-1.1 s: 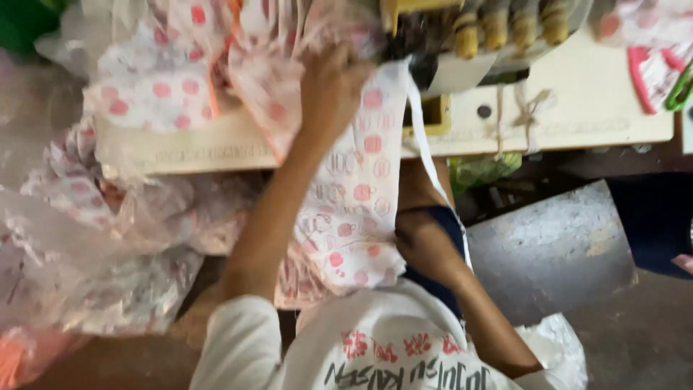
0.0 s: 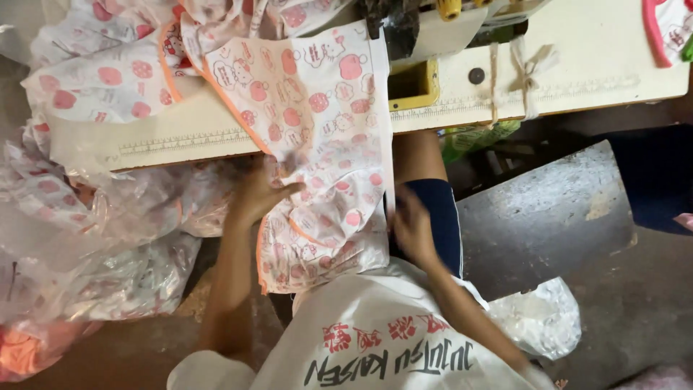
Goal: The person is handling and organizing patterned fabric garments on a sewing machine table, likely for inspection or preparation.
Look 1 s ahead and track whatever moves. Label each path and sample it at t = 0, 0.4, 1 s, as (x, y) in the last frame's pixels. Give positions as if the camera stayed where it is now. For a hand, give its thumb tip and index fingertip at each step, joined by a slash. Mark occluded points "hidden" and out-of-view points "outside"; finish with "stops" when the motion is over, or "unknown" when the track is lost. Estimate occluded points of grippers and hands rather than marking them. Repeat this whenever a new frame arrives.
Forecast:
white garment with pink apple print and orange trim: (319, 135) (315, 133) (290, 112)
white elastic band: (387, 146) (386, 139) (386, 107)
left hand: (299, 185)/(277, 169) (271, 209)/(266, 220) (186, 138)/(183, 144)
right hand: (389, 210)/(388, 192) (390, 234)/(385, 237) (386, 165)/(386, 154)

